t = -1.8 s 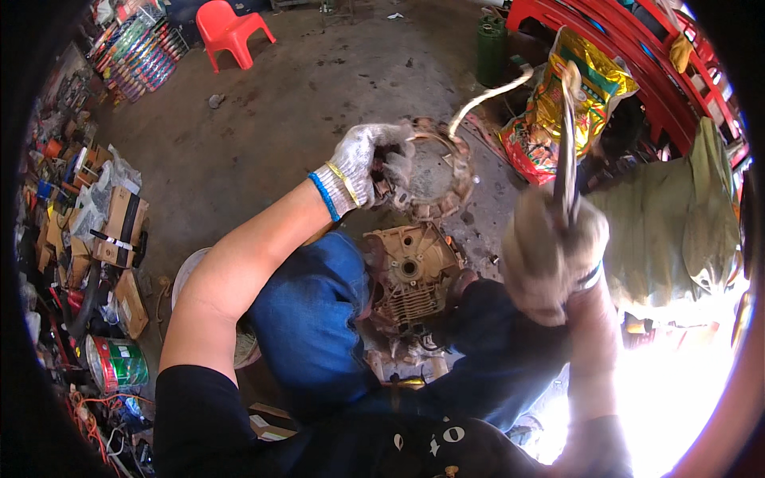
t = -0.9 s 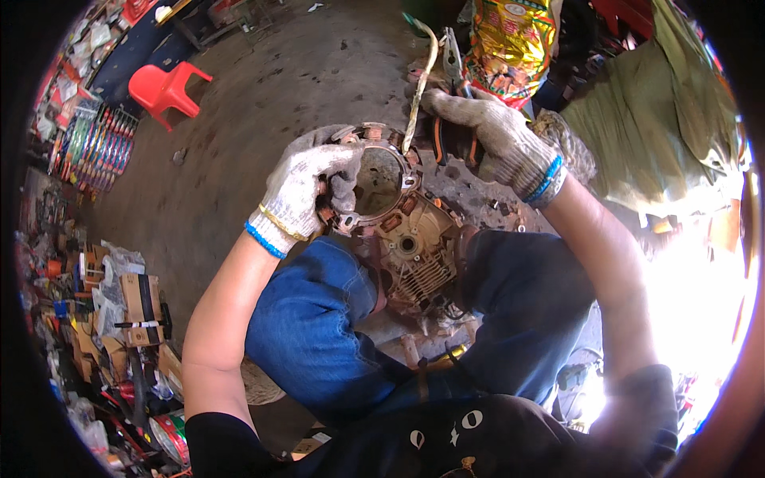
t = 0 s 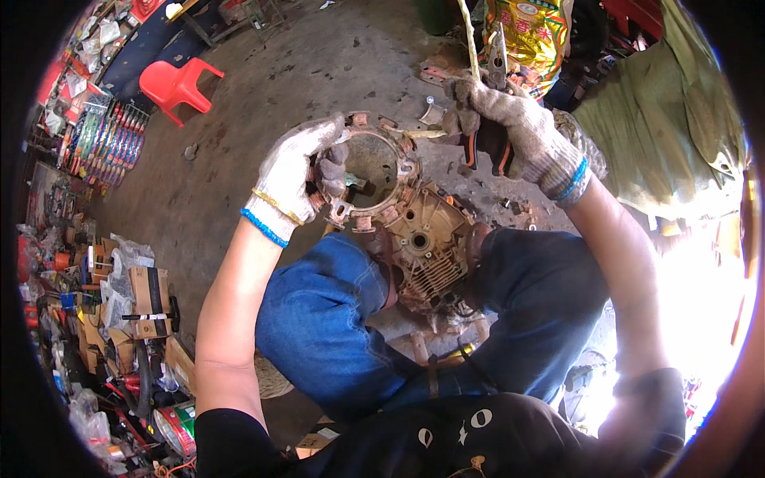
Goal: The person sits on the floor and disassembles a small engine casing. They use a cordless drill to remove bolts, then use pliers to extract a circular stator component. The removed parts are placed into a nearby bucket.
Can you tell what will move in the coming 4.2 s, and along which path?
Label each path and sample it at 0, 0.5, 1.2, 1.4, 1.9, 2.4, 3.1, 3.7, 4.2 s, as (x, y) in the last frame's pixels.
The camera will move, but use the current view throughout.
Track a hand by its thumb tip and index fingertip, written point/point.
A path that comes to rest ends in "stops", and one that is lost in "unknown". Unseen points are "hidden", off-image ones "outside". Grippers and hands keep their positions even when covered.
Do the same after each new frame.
circular stator ring with lead wire: (363, 171) (400, 216) (358, 173) (363, 174) (360, 166) (369, 161) stops
pliers with orange and black handles: (493, 102) (492, 92) (458, 147) (454, 154) (456, 162) (439, 170) (436, 166) (432, 167) (440, 158)
left hand: (327, 123)/(336, 131) (379, 158)/(390, 163) (333, 129)/(339, 137) (335, 131)/(343, 137) (340, 126)/(351, 118) (348, 123)/(359, 113) (347, 124)/(358, 115) (345, 128)/(352, 121) (370, 136)/(374, 123)
right hand: (466, 83)/(457, 92) (462, 72)/(460, 88) (454, 174)/(467, 161) (450, 173)/(463, 157) (437, 171)/(451, 185) (414, 174)/(416, 209) (412, 168)/(404, 199) (410, 169)/(405, 198) (419, 161)/(444, 184)

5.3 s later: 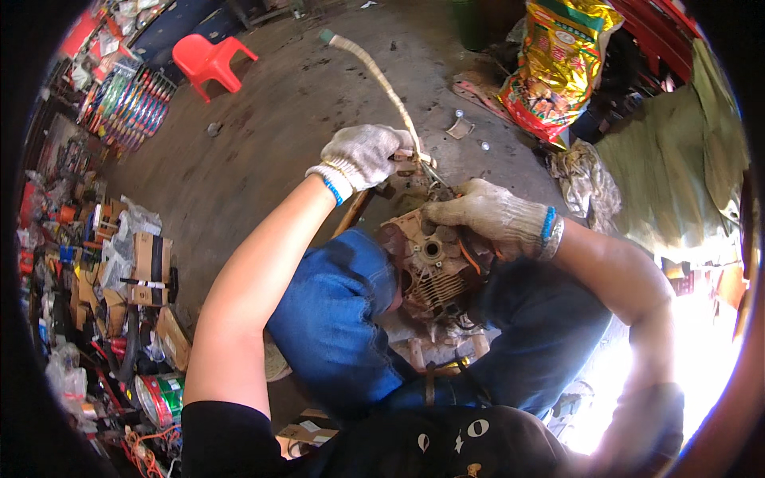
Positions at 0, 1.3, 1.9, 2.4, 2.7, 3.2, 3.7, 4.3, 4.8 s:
circular stator ring with lead wire: (404, 170) (399, 196) (402, 196) (407, 198) (409, 191) (351, 189) (306, 189) (287, 241) (284, 244)
pliers with orange and black handles: (449, 203) (450, 197) (456, 201) (457, 198) (455, 194) (433, 242) (479, 205) (529, 228) hidden
left hand: (406, 160)/(413, 152) (414, 190)/(418, 164) (419, 184)/(418, 167) (413, 183)/(424, 169) (422, 168)/(424, 157) (312, 159)/(301, 162) (310, 172)/(311, 174) (243, 237)/(236, 235) (249, 254)/(246, 247)
right hand: (426, 210)/(439, 236) (431, 196)/(431, 221) (434, 201)/(439, 232) (438, 205)/(462, 231) (433, 187)/(431, 217) (424, 243)/(449, 278) (463, 205)/(479, 225) (508, 208)/(512, 217) (616, 235)/(615, 243)

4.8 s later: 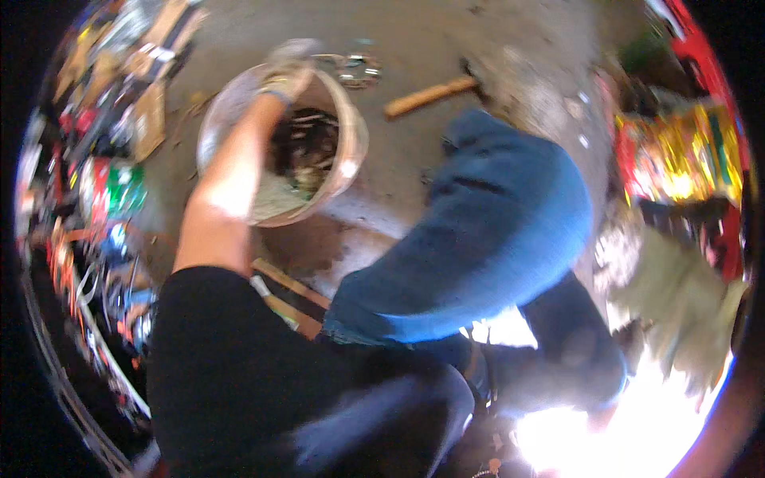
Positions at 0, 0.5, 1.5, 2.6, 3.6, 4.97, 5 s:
left hand: (310, 58)/(309, 49) (306, 29)/(317, 16) (535, 111)/(541, 101) (531, 122)/(534, 117) (549, 150)/(539, 127) (452, 204)/(455, 185) (447, 205)/(451, 185)
right hand: (627, 310)/(621, 313) (492, 360)/(490, 361) (537, 407)/(558, 391) (506, 455)/(515, 440) (542, 436)/(546, 410) (484, 322)/(476, 327) (482, 325)/(474, 329)

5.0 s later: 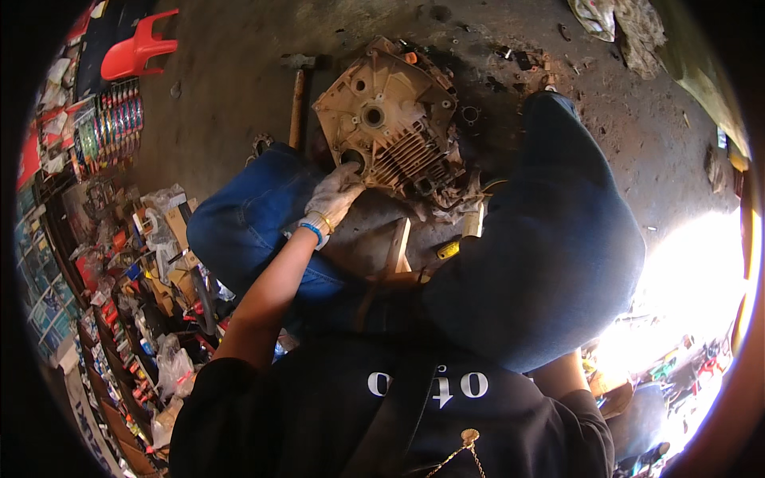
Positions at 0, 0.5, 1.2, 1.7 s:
left hand: (361, 187)/(357, 166) (374, 194)/(372, 178) (360, 156)/(364, 160) (361, 149)/(378, 154)
right hand: (543, 232)/(541, 241) (553, 271)/(551, 275) (588, 302)/(592, 293) (461, 227)/(482, 218)

